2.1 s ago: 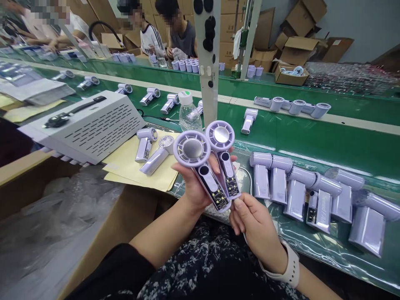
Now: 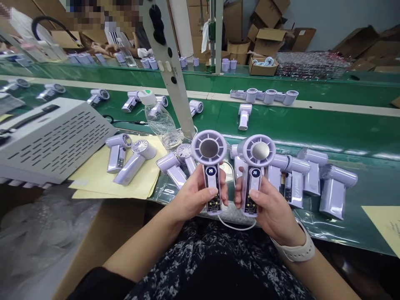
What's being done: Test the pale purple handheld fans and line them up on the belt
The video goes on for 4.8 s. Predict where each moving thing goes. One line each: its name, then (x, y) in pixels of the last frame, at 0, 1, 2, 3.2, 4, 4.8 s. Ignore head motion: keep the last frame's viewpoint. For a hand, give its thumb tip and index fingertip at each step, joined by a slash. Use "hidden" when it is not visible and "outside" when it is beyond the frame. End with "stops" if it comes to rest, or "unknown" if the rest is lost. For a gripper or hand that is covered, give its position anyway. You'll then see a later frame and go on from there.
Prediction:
pale purple handheld fan: (210, 168) (212, 168) (233, 180) (189, 170) (224, 175) (240, 180)
pale purple handheld fan: (256, 170) (252, 180) (268, 187) (276, 176) (272, 189) (271, 184)
left hand: (220, 189)/(221, 172) (221, 181)/(218, 170) (229, 178)/(227, 171) (185, 179)/(196, 167) (222, 173)/(235, 176) (236, 184)/(226, 174)
right hand: (247, 188)/(242, 182) (248, 189)/(240, 186) (276, 178)/(255, 180) (294, 172)/(261, 165) (283, 176)/(256, 193) (275, 174)/(260, 173)

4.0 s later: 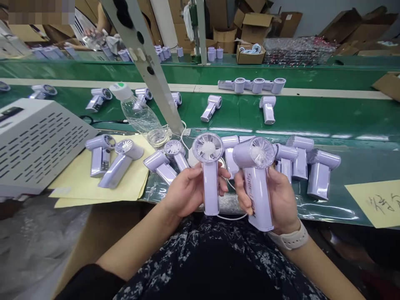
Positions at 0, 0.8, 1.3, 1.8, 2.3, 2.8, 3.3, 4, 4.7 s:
pale purple handheld fan: (209, 169) (227, 172) (212, 206) (190, 179) (280, 142) outside hidden hidden hidden
pale purple handheld fan: (257, 179) (258, 174) (268, 205) (293, 170) (308, 149) outside hidden hidden hidden
pale purple handheld fan: (211, 107) (211, 107) (211, 107) (211, 107) (211, 107) (211, 107) (211, 107) (179, 144) (135, 157)
pale purple handheld fan: (268, 108) (268, 108) (268, 108) (268, 108) (268, 108) (268, 108) (252, 72) (187, 118) (170, 142)
white charging cable: (231, 218) (231, 218) (231, 218) (231, 218) (231, 218) (231, 218) (231, 218) (231, 218) (224, 215)
left hand: (208, 167)/(223, 169) (223, 177)/(214, 168) (220, 203)/(209, 182) (187, 175)/(175, 133) (221, 179)/(227, 156) (191, 187)/(199, 179) (147, 198)/(153, 192) (174, 159)/(195, 139) (108, 152)/(164, 150)
right hand: (268, 165)/(243, 184) (262, 163)/(248, 164) (259, 225)/(274, 167) unknown

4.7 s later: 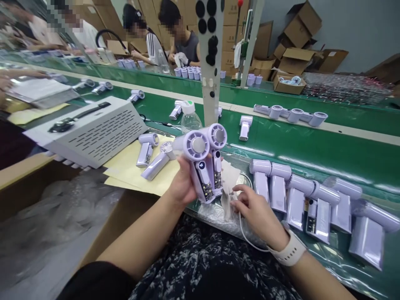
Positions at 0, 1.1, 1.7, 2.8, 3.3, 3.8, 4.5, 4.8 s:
pale purple handheld fan: (198, 163) (217, 166) (220, 166) (206, 172) (199, 154) (231, 164) (251, 175) (250, 176)
pale purple handheld fan: (216, 154) (237, 158) (247, 162) (229, 158) (219, 159) (307, 175) (310, 192) (307, 189)
white charging cable: (248, 239) (245, 228) (245, 230) (245, 235) (246, 228) (258, 242) stops
left hand: (180, 154)/(211, 160) (199, 159)/(228, 174) (206, 156)/(229, 173) (187, 169)/(219, 179) (198, 158)/(210, 153) (237, 176)/(235, 165) (261, 195)/(253, 178) (254, 188)/(252, 176)
right hand: (232, 199)/(230, 194) (226, 207)/(233, 224) (230, 205)/(232, 219) (234, 198)/(236, 220) (239, 180)/(234, 178) (275, 188)/(272, 181) (274, 199)/(270, 186) (275, 200)/(270, 186)

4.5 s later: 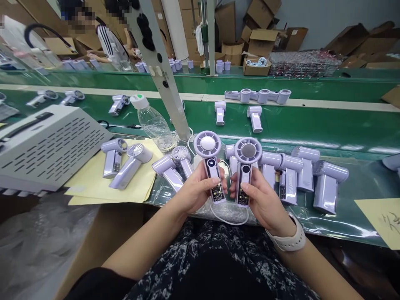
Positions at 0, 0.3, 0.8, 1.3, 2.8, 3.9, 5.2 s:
pale purple handheld fan: (211, 163) (210, 163) (206, 167) (211, 166) (217, 174) (215, 210) hidden
pale purple handheld fan: (246, 167) (245, 166) (243, 170) (247, 172) (255, 182) (260, 211) hidden
left hand: (223, 179)/(220, 164) (216, 174)/(218, 163) (216, 182)/(217, 170) (221, 180)/(219, 168) (218, 177)/(223, 170) (224, 191)/(222, 183) (208, 176)/(209, 170)
right hand: (239, 180)/(239, 168) (240, 181)/(237, 169) (243, 180)/(236, 173) (247, 179)/(239, 173) (265, 172)/(250, 177) (244, 216)/(254, 176) unknown

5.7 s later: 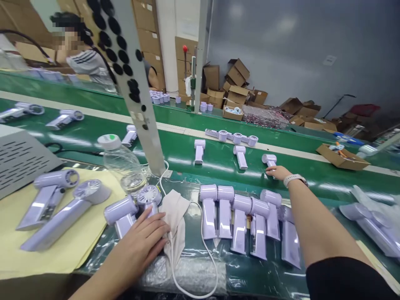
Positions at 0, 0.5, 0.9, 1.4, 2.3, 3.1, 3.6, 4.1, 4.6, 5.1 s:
pale purple handheld fan: (241, 156) (230, 153) (124, 228) (44, 261) (77, 248) (61, 253) (66, 257) (78, 247) (74, 263) (113, 250)
pale purple handheld fan: (270, 163) (243, 155) (162, 203) (101, 219) (128, 214) (121, 218) (129, 220) (132, 217) (132, 223) (159, 202)
white charging cable: (208, 290) (208, 290) (208, 290) (199, 292) (200, 290) (194, 221) (193, 220) (194, 220) (195, 220) outside
left hand: (165, 237)/(171, 232) (162, 239)/(169, 231) (133, 212)/(171, 205) (43, 258)/(124, 223) (66, 233)/(132, 217) (47, 234)/(129, 219) (66, 228)/(137, 225) (74, 215)/(133, 224) (59, 248)/(142, 236) unknown
right hand: (266, 168)/(268, 166) (239, 157)/(242, 157) (161, 254)/(169, 219) (172, 232)/(172, 222) (183, 214)/(183, 214) (158, 251)/(162, 261) (145, 272)/(150, 292) (157, 263)/(155, 285) (162, 254)/(162, 283) (173, 229)/(169, 209)

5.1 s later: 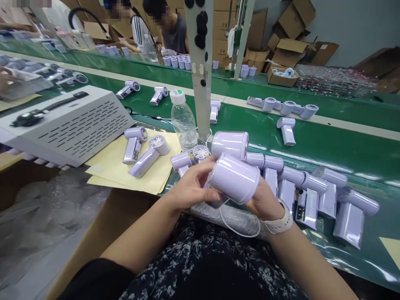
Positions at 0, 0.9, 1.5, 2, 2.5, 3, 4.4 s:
pale purple handheld fan: (211, 168) (239, 166) (231, 170) (234, 171) (235, 173) (255, 191) (264, 191)
pale purple handheld fan: (230, 147) (271, 175) (268, 184) (267, 182) (272, 186) (291, 202) (296, 199)
right hand: (237, 174)/(225, 161) (265, 188)/(260, 174) (264, 190)/(259, 180) (263, 189)/(259, 176) (271, 190)/(262, 184) (300, 192)/(280, 189) (293, 187)/(286, 182)

